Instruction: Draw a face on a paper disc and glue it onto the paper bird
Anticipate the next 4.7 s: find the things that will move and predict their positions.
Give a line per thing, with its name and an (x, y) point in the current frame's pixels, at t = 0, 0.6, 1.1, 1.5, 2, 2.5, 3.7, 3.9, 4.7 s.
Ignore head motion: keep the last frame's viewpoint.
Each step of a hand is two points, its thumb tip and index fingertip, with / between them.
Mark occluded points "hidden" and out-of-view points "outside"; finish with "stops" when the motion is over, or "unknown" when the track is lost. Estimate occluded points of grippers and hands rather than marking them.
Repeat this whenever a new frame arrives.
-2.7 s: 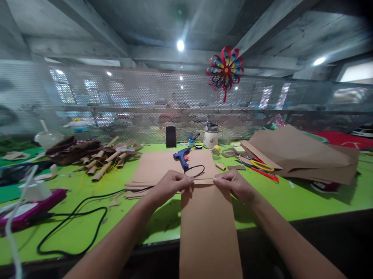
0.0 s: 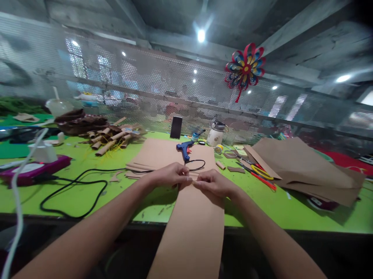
long brown paper strip: (194, 226) (194, 228) (191, 227) (188, 224) (193, 226) (193, 229) (199, 233) (199, 234) (196, 233)
left hand: (196, 181)/(185, 185) (198, 179)/(185, 186) (195, 175)/(184, 181) (189, 167)/(178, 173) (195, 175)/(186, 179) (196, 178)/(182, 185) (190, 182)/(181, 185) (191, 182)/(180, 185) (189, 180)/(184, 183)
right hand: (195, 184)/(204, 190) (194, 185)/(202, 190) (197, 181)/(203, 188) (203, 174)/(205, 179) (199, 176)/(201, 179) (203, 176)/(204, 181) (208, 183)/(215, 188) (208, 184)/(213, 189) (203, 181)/(209, 186)

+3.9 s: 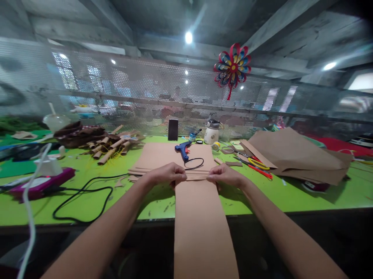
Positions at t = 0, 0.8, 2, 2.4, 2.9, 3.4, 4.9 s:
long brown paper strip: (202, 225) (200, 224) (201, 203) (200, 219) (201, 226) (201, 234) (200, 235)
left hand: (191, 179)/(181, 183) (189, 178)/(185, 180) (195, 169)/(196, 170) (194, 170)/(193, 173) (196, 181)/(194, 179) (195, 184)/(193, 181) (191, 186)/(191, 183)
right hand: (207, 179)/(212, 183) (202, 177)/(208, 181) (208, 169)/(206, 173) (199, 177)/(202, 182) (200, 180)/(198, 182) (197, 184)/(198, 184) (205, 185)/(206, 187)

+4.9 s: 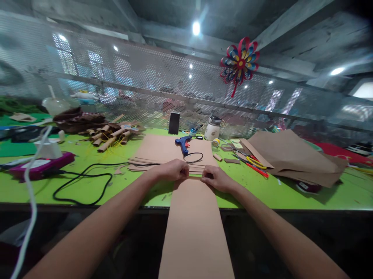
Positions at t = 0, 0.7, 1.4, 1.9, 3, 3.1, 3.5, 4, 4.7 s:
long brown paper strip: (195, 225) (197, 223) (197, 223) (197, 223) (198, 227) (198, 227) (199, 227) (198, 230) (198, 218)
left hand: (189, 179)/(188, 176) (192, 178)/(191, 175) (192, 179)/(190, 175) (191, 179)/(190, 175) (189, 177)/(186, 177) (187, 177)/(186, 179) (182, 177)/(181, 179) (182, 180)/(181, 184) (198, 171)/(192, 172)

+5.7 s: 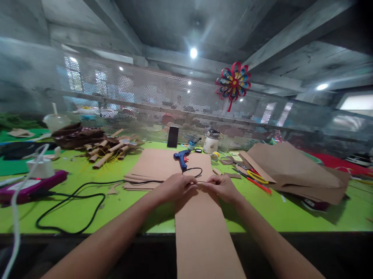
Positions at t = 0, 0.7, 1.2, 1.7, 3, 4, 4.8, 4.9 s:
long brown paper strip: (203, 229) (204, 225) (202, 224) (204, 222) (201, 236) (208, 238) (211, 229) (209, 227)
left hand: (196, 187)/(196, 189) (196, 190)/(192, 196) (197, 189)/(191, 195) (198, 190)/(194, 194) (197, 190)/(194, 188) (197, 191)/(194, 191) (199, 186)/(191, 194) (198, 185)/(190, 192)
right hand: (202, 185)/(204, 189) (200, 188)/(197, 194) (202, 186)/(204, 196) (202, 184)/(205, 190) (207, 177)/(213, 191) (203, 185)/(205, 192) (205, 180)/(207, 187) (205, 178)/(208, 186)

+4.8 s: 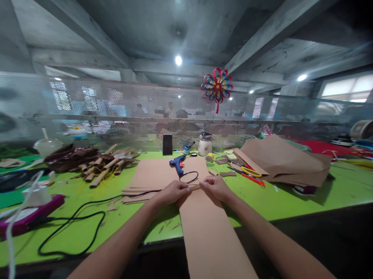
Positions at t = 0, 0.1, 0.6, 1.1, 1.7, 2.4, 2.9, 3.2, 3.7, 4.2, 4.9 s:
long brown paper strip: (210, 228) (209, 226) (204, 225) (206, 226) (208, 229) (207, 220) (189, 218) (197, 223) (198, 225) (191, 227) (192, 228)
left hand: (195, 189)/(188, 199) (194, 188)/(188, 197) (192, 188)/(187, 195) (192, 191)/(190, 193) (192, 193)/(190, 194) (202, 183)/(194, 189) (192, 188)/(185, 192) (195, 189)/(192, 191) stops
right hand: (199, 182)/(203, 189) (199, 181)/(203, 188) (198, 180)/(202, 187) (199, 182)/(203, 189) (199, 182)/(202, 188) (201, 178)/(203, 184) (191, 187)/(199, 190) (195, 186)/(196, 192) (198, 182)/(204, 187) (196, 184)/(204, 192) (193, 187)/(198, 193)

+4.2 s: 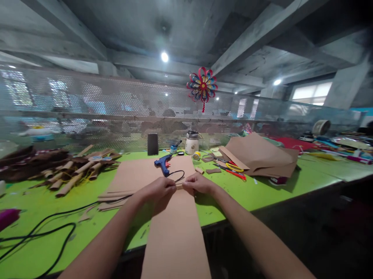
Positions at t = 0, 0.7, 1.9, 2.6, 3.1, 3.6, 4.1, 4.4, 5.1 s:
long brown paper strip: (177, 229) (178, 230) (178, 228) (176, 230) (176, 230) (176, 238) (177, 241) (177, 245) (178, 240)
left hand: (179, 191)/(177, 190) (181, 190)/(177, 191) (181, 191)/(178, 192) (181, 189)/(176, 193) (181, 187)/(174, 192) (181, 188)/(172, 193) (178, 189)/(172, 194) (176, 186)/(165, 193) (172, 186)/(162, 192)
right hand: (182, 185)/(190, 192) (179, 188)/(183, 194) (178, 186)/(180, 193) (179, 185)/(186, 192) (181, 184)/(189, 189) (180, 184)/(190, 189) (181, 185)/(191, 193) (183, 184)/(193, 191) (185, 182)/(193, 188)

